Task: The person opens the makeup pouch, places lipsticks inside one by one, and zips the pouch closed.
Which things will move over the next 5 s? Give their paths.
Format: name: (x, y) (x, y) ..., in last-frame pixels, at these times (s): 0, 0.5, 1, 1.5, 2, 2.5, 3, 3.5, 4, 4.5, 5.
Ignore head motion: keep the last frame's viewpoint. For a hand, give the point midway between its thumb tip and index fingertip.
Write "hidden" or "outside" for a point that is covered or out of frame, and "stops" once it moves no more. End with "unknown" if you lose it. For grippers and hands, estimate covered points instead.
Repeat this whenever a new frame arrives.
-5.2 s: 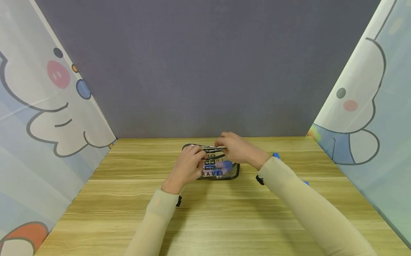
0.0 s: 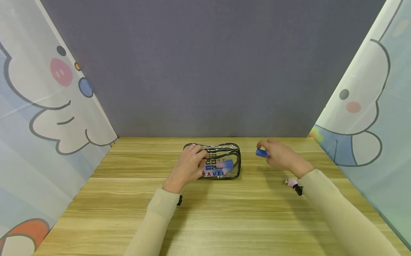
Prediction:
blue and pink lipstick tube: (265, 154) (257, 153) (248, 152) (237, 147) (228, 142) (221, 143) (218, 148) (216, 150) hidden hidden hidden
right hand: (265, 154) (257, 153) (247, 151) (235, 146) (225, 141) (217, 142) (214, 147) (214, 149) (219, 151) (226, 152) (241, 155)

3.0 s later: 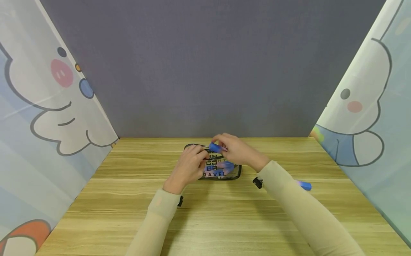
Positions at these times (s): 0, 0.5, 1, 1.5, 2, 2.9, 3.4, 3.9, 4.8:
blue and pink lipstick tube: (302, 185) (302, 185) (302, 185) (302, 185) (302, 185) (302, 185) (302, 185) (302, 185) (293, 183)
right hand: (215, 148) (215, 150) (219, 151) (227, 152) (242, 155) (273, 171) (286, 178) (295, 185) (292, 186)

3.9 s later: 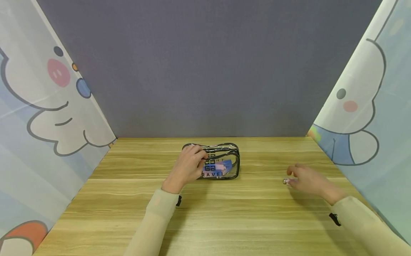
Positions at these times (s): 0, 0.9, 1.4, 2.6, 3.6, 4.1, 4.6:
blue and pink lipstick tube: (290, 182) (291, 181) (285, 173) (268, 158) (251, 147) (242, 143) (233, 142)
right hand: (292, 183) (290, 185) (281, 178) (266, 162) (248, 150) (239, 146) (230, 145)

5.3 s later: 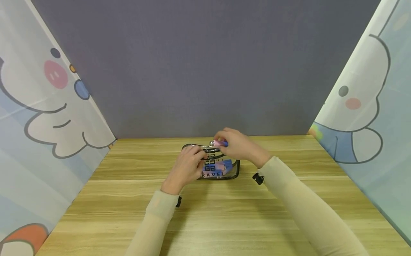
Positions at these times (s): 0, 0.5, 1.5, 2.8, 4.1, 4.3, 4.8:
right hand: (217, 146) (213, 149) (213, 152) (228, 156) (244, 160) (243, 162) (242, 165)

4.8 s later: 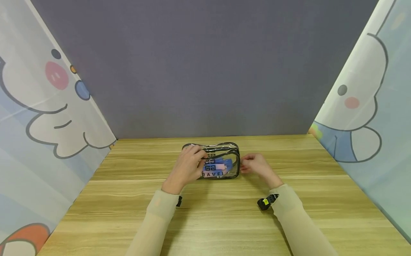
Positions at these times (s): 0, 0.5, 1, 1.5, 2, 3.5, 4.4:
right hand: (242, 164) (241, 165) (241, 166) (242, 165) (242, 163) (242, 157) (241, 152)

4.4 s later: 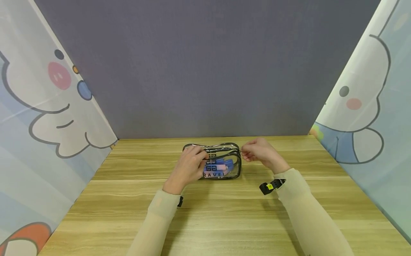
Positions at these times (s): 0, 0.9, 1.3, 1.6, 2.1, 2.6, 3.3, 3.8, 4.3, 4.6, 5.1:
right hand: (242, 152) (238, 150) (236, 150) (234, 150) (233, 152) (231, 152) (228, 151) (224, 152) (221, 152) (223, 152) (226, 151)

